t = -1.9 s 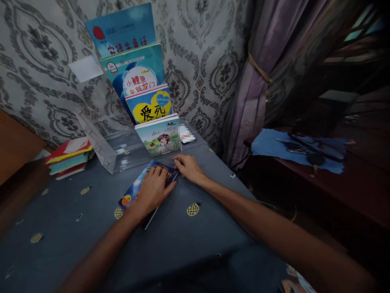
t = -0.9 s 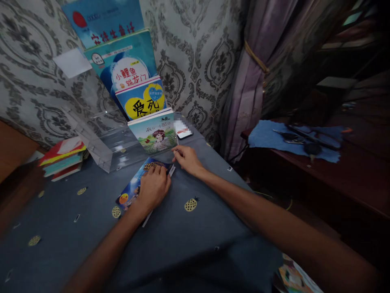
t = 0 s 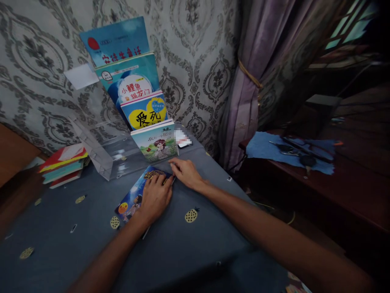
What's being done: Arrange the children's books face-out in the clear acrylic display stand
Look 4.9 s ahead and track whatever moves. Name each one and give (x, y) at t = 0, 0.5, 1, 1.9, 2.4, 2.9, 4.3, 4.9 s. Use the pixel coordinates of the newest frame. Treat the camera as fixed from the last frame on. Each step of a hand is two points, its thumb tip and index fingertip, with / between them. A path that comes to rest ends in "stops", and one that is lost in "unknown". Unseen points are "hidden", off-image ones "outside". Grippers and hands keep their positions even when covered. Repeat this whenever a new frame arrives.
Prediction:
dark blue book with gold title: (145, 199) (145, 198) (145, 198) (147, 195) (156, 188) stops
left hand: (170, 186)/(173, 177) (170, 186)/(173, 179) (169, 188)/(173, 183) (151, 228)/(157, 204) (179, 209)/(171, 189) (177, 206)/(174, 193) (175, 208)/(176, 202) (174, 210)/(179, 205)
right hand: (171, 165)/(166, 162) (171, 167)/(167, 165) (170, 169)/(167, 166) (169, 170)/(166, 171) (164, 177)/(160, 170) (165, 178)/(161, 171) (176, 202)/(159, 175) (175, 200)/(161, 176)

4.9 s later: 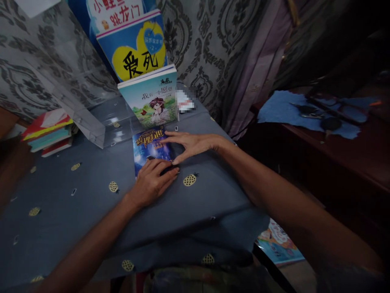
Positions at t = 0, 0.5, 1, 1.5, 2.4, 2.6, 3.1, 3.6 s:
dark blue book with gold title: (154, 152) (154, 151) (155, 154) (154, 155) (152, 154) (151, 148) (149, 120) (132, 76)
left hand: (174, 176)/(179, 171) (176, 181)/(179, 173) (157, 160)/(158, 154) (140, 150)/(135, 140) (133, 145)/(129, 138) (132, 141)/(129, 133) (132, 117)/(126, 107) (113, 76)/(100, 63)
right hand: (174, 166)/(159, 142) (173, 163)/(159, 143) (169, 159)/(159, 142) (159, 152)/(156, 142) (158, 134)/(158, 137) (159, 130)/(160, 131) (161, 105)/(158, 104) (150, 63)/(146, 60)

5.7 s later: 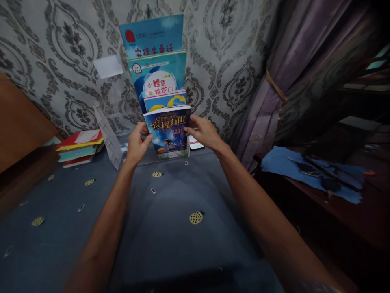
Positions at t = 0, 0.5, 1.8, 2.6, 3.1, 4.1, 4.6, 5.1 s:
left hand: (154, 133)/(151, 127) (151, 135)/(150, 128) (155, 142)/(154, 142) (156, 146)/(155, 144) (156, 147)/(155, 144) (152, 146)/(152, 144) (144, 142)/(150, 137) (148, 142)/(154, 133)
right hand: (184, 129)/(181, 127) (185, 130)/(183, 128) (185, 136)/(185, 134) (186, 137)/(184, 139) (187, 137)/(184, 138) unknown

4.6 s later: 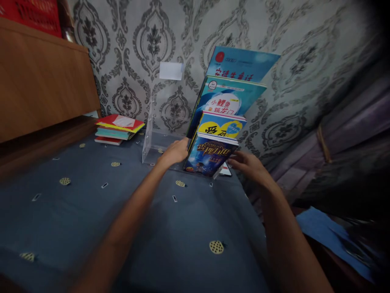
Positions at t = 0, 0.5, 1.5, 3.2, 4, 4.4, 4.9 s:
left hand: (184, 148)/(190, 145) (188, 150)/(195, 144) (120, 91)/(130, 102) (135, 129)/(129, 124) (127, 135)/(125, 128) (123, 134)/(126, 128) (115, 140)/(120, 136)

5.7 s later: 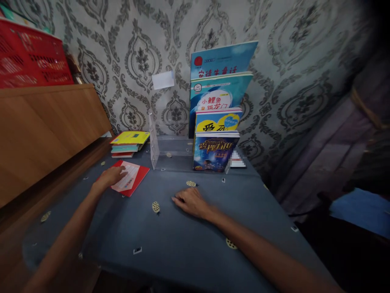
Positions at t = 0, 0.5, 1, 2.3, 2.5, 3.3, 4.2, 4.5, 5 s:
red book with pale text panel: (126, 177) (126, 179) (134, 191) (201, 217) stops
left hand: (126, 173)/(125, 171) (123, 171)/(120, 167) (131, 180)/(129, 173) (199, 197)/(205, 189) (181, 183)/(188, 182) (174, 181)/(181, 184) (180, 187)/(187, 183) (183, 187)/(189, 185) (191, 185)/(193, 186)
right hand: (173, 199)/(182, 207) (173, 199)/(181, 206) (173, 198)/(181, 206) (198, 190)/(196, 193) (197, 192)/(195, 194) (193, 196)/(189, 189) (193, 195)/(189, 187) (194, 196)/(189, 187) (201, 197)/(196, 187)

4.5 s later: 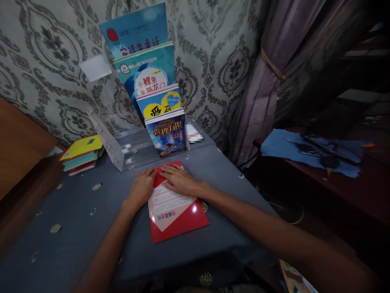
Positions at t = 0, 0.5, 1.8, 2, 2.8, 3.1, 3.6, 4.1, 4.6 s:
left hand: (152, 179)/(158, 175) (158, 174)/(162, 173) (168, 171)/(173, 165) (167, 171)/(174, 165) (169, 173)/(179, 165) (171, 174)/(181, 167) (175, 175)/(183, 170) (175, 176)/(184, 172) (176, 179)/(186, 175)
right hand: (163, 184)/(158, 176) (169, 181)/(164, 174) (177, 168)/(174, 170) (179, 168)/(173, 165) (185, 176)/(178, 171) (185, 176)/(177, 171) (185, 175)/(182, 178) (187, 181)/(181, 180) (188, 183)/(183, 183)

